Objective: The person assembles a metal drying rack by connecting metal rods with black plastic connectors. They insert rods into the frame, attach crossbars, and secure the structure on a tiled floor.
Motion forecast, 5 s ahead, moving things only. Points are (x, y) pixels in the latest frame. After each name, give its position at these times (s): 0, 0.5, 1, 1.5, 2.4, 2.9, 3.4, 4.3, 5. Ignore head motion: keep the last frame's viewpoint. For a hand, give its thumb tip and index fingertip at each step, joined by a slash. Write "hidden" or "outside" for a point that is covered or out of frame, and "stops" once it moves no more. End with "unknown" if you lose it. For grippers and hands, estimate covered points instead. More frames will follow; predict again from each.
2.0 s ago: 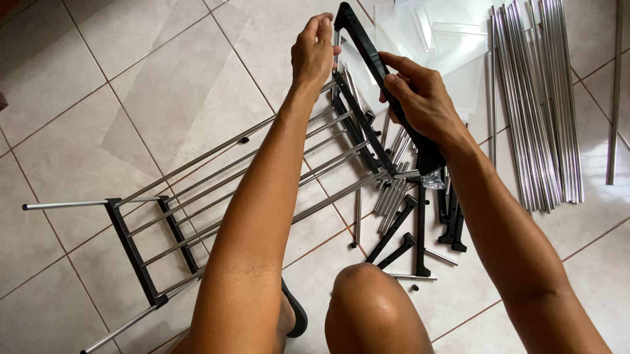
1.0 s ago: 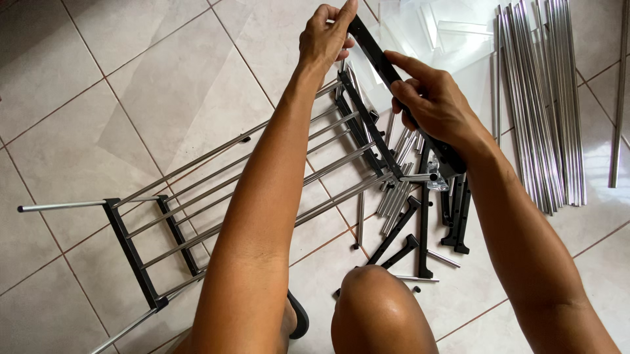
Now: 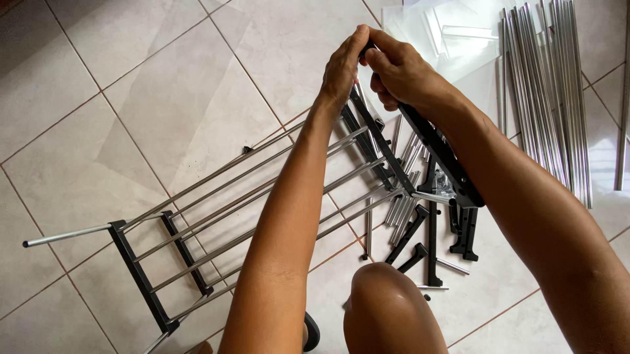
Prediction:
metal rack frame with black connectors: (256, 214) (265, 221) (255, 224) (254, 211) (255, 211) (258, 216) (252, 219) (246, 253) (257, 249)
black plastic side bracket: (421, 126) (416, 149) (392, 115) (385, 116) (385, 114) (371, 109) (370, 116) (374, 125) (377, 135)
left hand: (359, 32)/(373, 41) (359, 50)/(365, 58) (333, 49)/(331, 51) (428, 189)/(415, 187) (428, 186)/(423, 181) (387, 118)/(387, 122) (407, 136)/(404, 155) (371, 141)/(367, 145) (385, 144)/(393, 157)
right hand: (371, 48)/(358, 38) (367, 71)/(354, 48) (442, 128)/(421, 142) (396, 136)/(399, 159) (409, 125)/(411, 163) (388, 122)/(391, 134) (392, 164)/(402, 164) (478, 132)/(454, 87) (402, 157)/(420, 122)

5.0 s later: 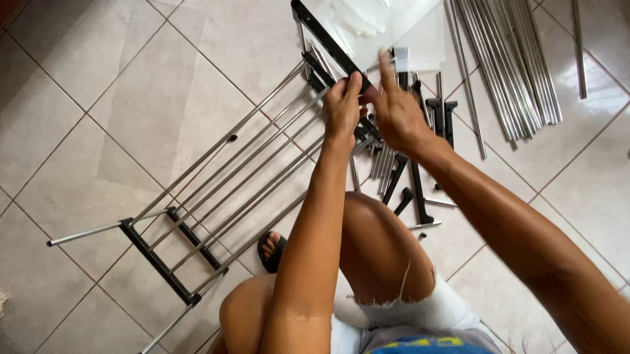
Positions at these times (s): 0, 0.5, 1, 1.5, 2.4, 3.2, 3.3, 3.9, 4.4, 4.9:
metal rack frame with black connectors: (251, 185) (240, 180) (247, 175) (250, 160) (223, 136) (155, 144) (162, 143) (152, 129) stops
black plastic side bracket: (349, 67) (339, 72) (333, 77) (342, 58) outside (307, 143) (310, 144) (317, 136) stops
long metal rod: (468, 79) (468, 79) (468, 79) (459, 50) (506, 23) outside outside outside (349, 16) outside
left hand: (356, 71)/(366, 84) outside (306, 3)/outside (260, 171)/(258, 174) (77, 245)/(70, 226) (95, 171)/(88, 166) (156, 160)/(79, 162) (272, 186)/(249, 184) (339, 31)/(328, 15) (327, 9)/outside
right hand: (372, 80)/(385, 42) (358, 96)/(358, 80) (353, 95)/(354, 84) (468, 122)/(471, 115) (486, 45)/(486, 49) (332, 57)/(331, 58) (330, 67)/(329, 69) (324, 93)/(325, 96) (342, 88)/(332, 63) outside

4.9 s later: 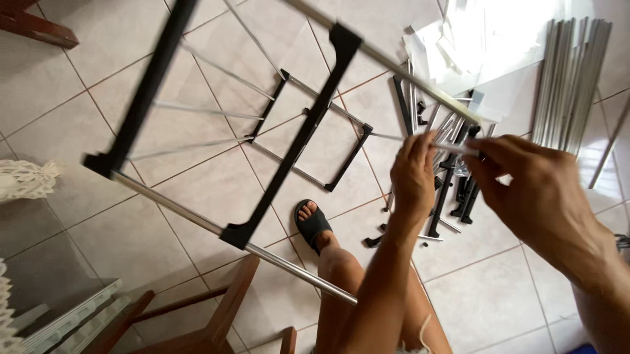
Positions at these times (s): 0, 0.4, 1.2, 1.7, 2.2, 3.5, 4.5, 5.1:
long metal rod: (428, 144) (407, 127) (381, 114) (383, 114) (383, 123) hidden (412, 107) (412, 107)
long metal rod: hidden hidden hidden hidden hidden hidden (518, 123) (447, 198)
left hand: (434, 144)/(434, 126) (421, 145)/(436, 142) (390, 141)/(390, 146) (395, 135)/(401, 136) (391, 143)/(402, 145) (402, 181)/(421, 184) (471, 174)/(474, 175) (443, 199)/(432, 197)
right hand: (470, 159)/(469, 148) (454, 171)/(456, 161) (383, 153)/(393, 123) (397, 135)/(398, 132) (391, 140)/(388, 138) (507, 159)/(493, 164) (509, 153)/(517, 153) (511, 255)/(492, 230)

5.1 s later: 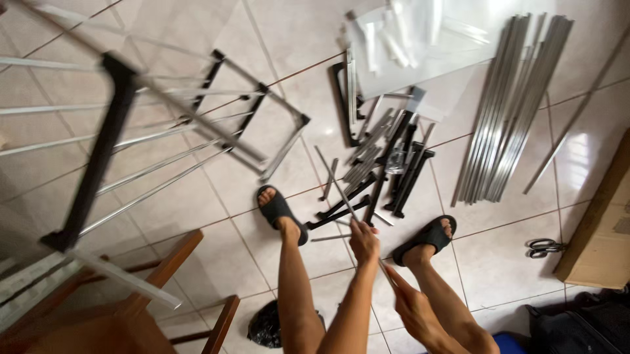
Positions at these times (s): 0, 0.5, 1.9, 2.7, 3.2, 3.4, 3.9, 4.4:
long metal rod: (359, 226) (322, 225) (291, 196) (287, 178) (295, 198) (288, 192) (273, 179) (273, 179)
long metal rod: hidden hidden hidden hidden hidden hidden (450, 145) (442, 157)
left hand: (361, 223)/(356, 217) (328, 199)/(321, 191) (318, 170)/(316, 175) (314, 163)/(310, 166) (305, 173)/(306, 174) (329, 197)/(331, 198) (403, 186)/(407, 184) (406, 194)/(409, 198)
right hand: (398, 295)/(389, 267) (343, 250)/(340, 232) (309, 197)/(308, 201) (317, 178)/(318, 194) (318, 185)/(311, 192) (390, 195)/(389, 197) (447, 179)/(447, 177) (435, 200)/(433, 205)

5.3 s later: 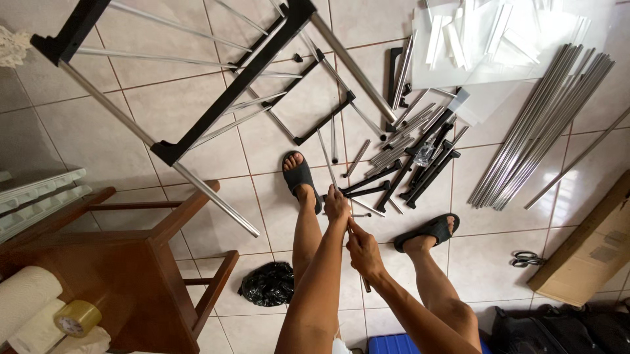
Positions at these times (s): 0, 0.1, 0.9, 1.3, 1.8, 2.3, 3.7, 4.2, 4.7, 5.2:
long metal rod: (342, 206) (340, 207) (312, 171) (310, 164) (309, 177) hidden (293, 156) stops
long metal rod: hidden hidden hidden hidden hidden (502, 138) (365, 232) (323, 212) (320, 209) (298, 182)
left hand: (337, 191)/(331, 183) (337, 189)/(331, 182) (320, 155)/(318, 159) (318, 152)/(317, 154) (311, 145)/(318, 150) (403, 182)/(407, 184) (353, 199)/(360, 206) (316, 193)/(316, 186) (321, 194)/(315, 187) (302, 168)/(301, 173)
right hand: (353, 236)/(348, 217) (351, 236)/(345, 217) (313, 176)/(305, 174) (310, 172)/(310, 174) (306, 166)/(300, 167) (454, 206)/(451, 207) (379, 253)/(382, 230) (325, 229)/(322, 213) (321, 225)/(319, 210) (290, 189)/(288, 190)

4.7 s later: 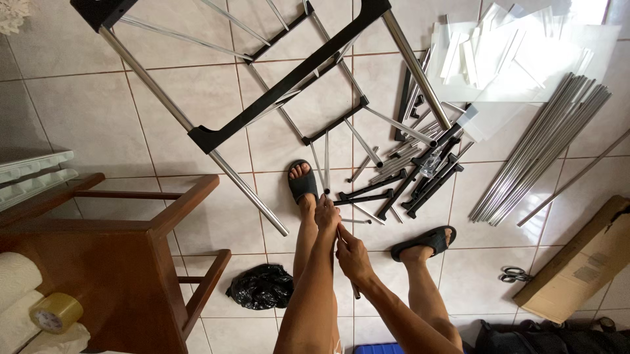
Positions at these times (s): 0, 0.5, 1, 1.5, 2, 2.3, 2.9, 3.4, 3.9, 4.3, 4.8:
long metal rod: (335, 218) (316, 188) (313, 187) (305, 201) (292, 196) (284, 193) (284, 193) hidden hidden hidden hidden
black plastic side bracket: (404, 98) (404, 98) (404, 98) (404, 98) (404, 98) (396, 107) (400, 112) (499, 168) (358, 257) (340, 275) (341, 264)
left hand: (333, 201)/(326, 194) (317, 172)/(316, 177) (316, 170)/(313, 172) (309, 167)/(312, 171) (348, 197)/(349, 198) (363, 173)/(365, 170) (367, 177)/(370, 172) (415, 200)/(414, 189) (245, 212)/(248, 189) (264, 257)/(251, 246) (269, 254)/(258, 250)
right hand: (342, 239)/(338, 221) (314, 197)/(312, 198) (309, 184)/(304, 187) (307, 196)/(302, 202) (419, 197)/(418, 194) (398, 148)/(395, 146) (379, 147)/(384, 141) (471, 211)/(445, 194) (435, 210)/(430, 184) (433, 188)/(438, 164) (432, 186)/(440, 165)

